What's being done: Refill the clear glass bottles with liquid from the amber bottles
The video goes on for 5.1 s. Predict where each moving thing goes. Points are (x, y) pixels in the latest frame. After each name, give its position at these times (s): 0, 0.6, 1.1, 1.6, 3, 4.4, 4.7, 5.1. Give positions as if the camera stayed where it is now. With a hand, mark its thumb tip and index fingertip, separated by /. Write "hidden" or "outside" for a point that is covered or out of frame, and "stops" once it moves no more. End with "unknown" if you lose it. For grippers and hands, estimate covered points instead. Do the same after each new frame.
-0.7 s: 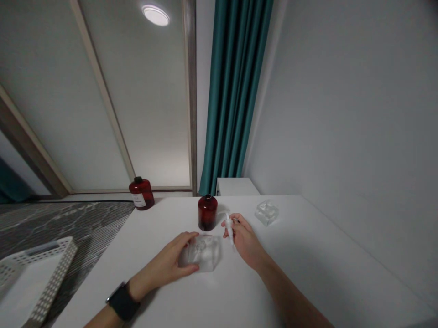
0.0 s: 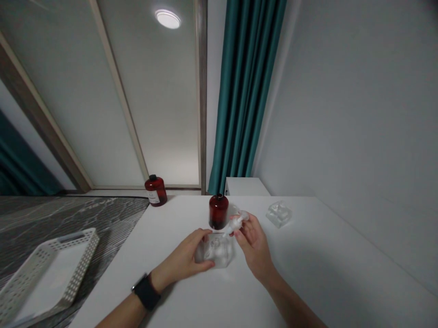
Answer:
white pump dispenser top: (237, 222) (223, 230) (222, 230) (218, 236) (218, 240) (218, 239) (213, 232) (201, 242)
left hand: (209, 263)/(213, 235) (212, 266)/(216, 235) (213, 267)/(216, 235) (213, 266)/(217, 235) (212, 268)/(217, 236) (212, 265)/(214, 234) (214, 256)/(212, 228) (212, 244)/(206, 240)
right hand: (235, 229)/(237, 215) (222, 240)/(223, 220) (222, 238)/(225, 217) (218, 248)/(220, 221) (217, 250)/(224, 217) (219, 253)/(221, 221) (217, 260)/(222, 219) (219, 254)/(218, 221)

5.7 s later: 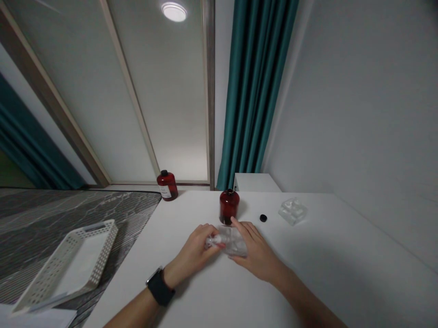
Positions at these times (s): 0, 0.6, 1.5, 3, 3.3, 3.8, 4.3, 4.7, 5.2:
clear square glass bottle: (233, 241) (232, 242) (229, 239) (225, 243) (226, 245) (236, 262) stops
white pump dispenser top: (214, 240) (213, 241) (221, 230) (225, 233) (225, 235) (236, 251) stops
small black screw cap: (263, 218) (263, 218) (263, 218) (263, 218) (263, 217) (263, 217) (255, 222) (256, 219) (248, 207)
left hand: (222, 242)/(218, 243) (224, 243)/(215, 243) (220, 239)/(218, 224) (211, 228)/(218, 219) (216, 232)/(222, 229) (227, 247)/(233, 246) (216, 222)/(217, 213) (230, 201)/(228, 186) (232, 201)/(230, 191)
right hand: (232, 254)/(229, 218) (231, 255)/(226, 223) (227, 253)/(234, 226) (237, 251)/(234, 221) (263, 218)/(259, 209) (264, 221)/(258, 209) (257, 228)/(249, 222) (256, 223)/(250, 218) (249, 208)/(251, 208)

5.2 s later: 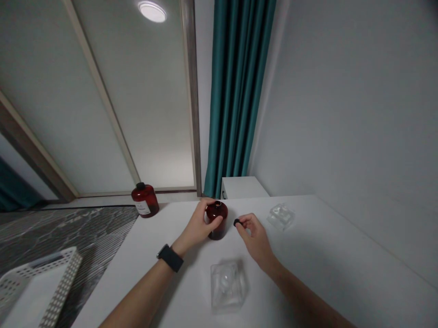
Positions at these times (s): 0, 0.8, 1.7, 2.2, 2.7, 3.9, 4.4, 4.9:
small black screw cap: (237, 222) (216, 202) (216, 202) (216, 202) (216, 201) (216, 205) (216, 208) (214, 208)
right hand: (238, 222)/(240, 221) (220, 205)/(218, 205) (223, 206)/(215, 205) (219, 205)/(217, 207) (222, 204)/(217, 198) (216, 231)/(212, 205) (213, 236)/(214, 213) unknown

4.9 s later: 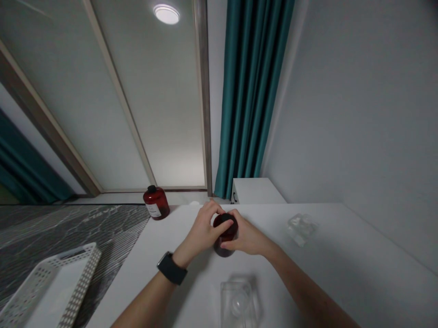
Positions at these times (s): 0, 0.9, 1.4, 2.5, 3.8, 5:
white pump dispenser top: (239, 302) (239, 302) (239, 302) (239, 302) (239, 302) (238, 293)
amber bottle with white label: (225, 236) (224, 237) (215, 234) (224, 232) (215, 220) (215, 221)
small black screw cap: (226, 220) (225, 220) (215, 218) (227, 218) (215, 205) (215, 204)
left hand: (229, 219)/(224, 220) (229, 221)/(222, 223) (218, 218)/(226, 214) (221, 217)/(223, 213) (214, 213)/(218, 198) (215, 214)/(218, 199)

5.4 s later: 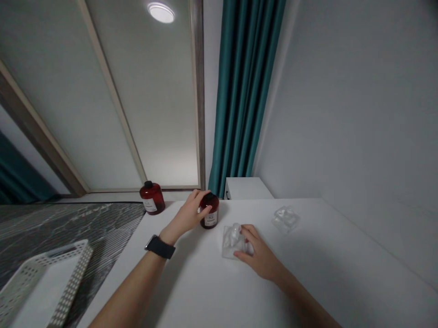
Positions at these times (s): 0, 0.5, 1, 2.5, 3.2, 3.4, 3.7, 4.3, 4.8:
clear square glass bottle: (235, 242) (228, 218) (227, 210) stops
white pump dispenser top: (235, 231) (228, 208) (225, 198) stops
amber bottle with white label: (152, 199) (152, 199) (152, 199) (149, 201) (181, 227) (206, 245) (217, 250) (211, 263) (215, 260)
small black screw cap: (148, 184) (148, 184) (148, 184) (146, 185) (179, 210) (206, 226) (216, 233) (210, 248) (214, 246)
left hand: (209, 206)/(212, 192) (208, 205)/(212, 190) (206, 202)/(205, 185) (152, 197)/(145, 186) (184, 227)/(179, 207) (209, 248)/(207, 221) (218, 254)/(216, 226) (209, 250)/(215, 243) (212, 253)/(208, 247)
right hand: (237, 253)/(232, 232) (228, 223)/(226, 208) (223, 214)/(223, 199) (218, 264)/(207, 259) (222, 258)/(212, 240) (228, 250)/(224, 227) (235, 239)/(229, 222) (211, 278)/(213, 238) (212, 277)/(219, 230)

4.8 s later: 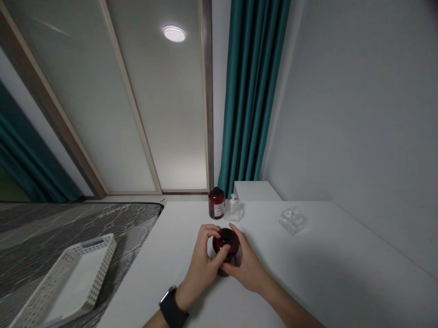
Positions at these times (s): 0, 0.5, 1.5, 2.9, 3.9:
amber bottle with white label: (226, 251) (225, 251) (228, 249) (224, 241) (215, 233)
small black screw cap: (225, 235) (225, 235) (231, 246) (234, 239) (244, 231)
left hand: (224, 242)/(220, 237) (224, 244)/(221, 234) (234, 262)/(224, 231) (225, 249)/(227, 227) (219, 237)/(207, 214)
right hand: (224, 265)/(229, 225) (223, 264)/(228, 226) (250, 233)/(243, 227) (240, 246)/(229, 239) (248, 234)/(243, 227)

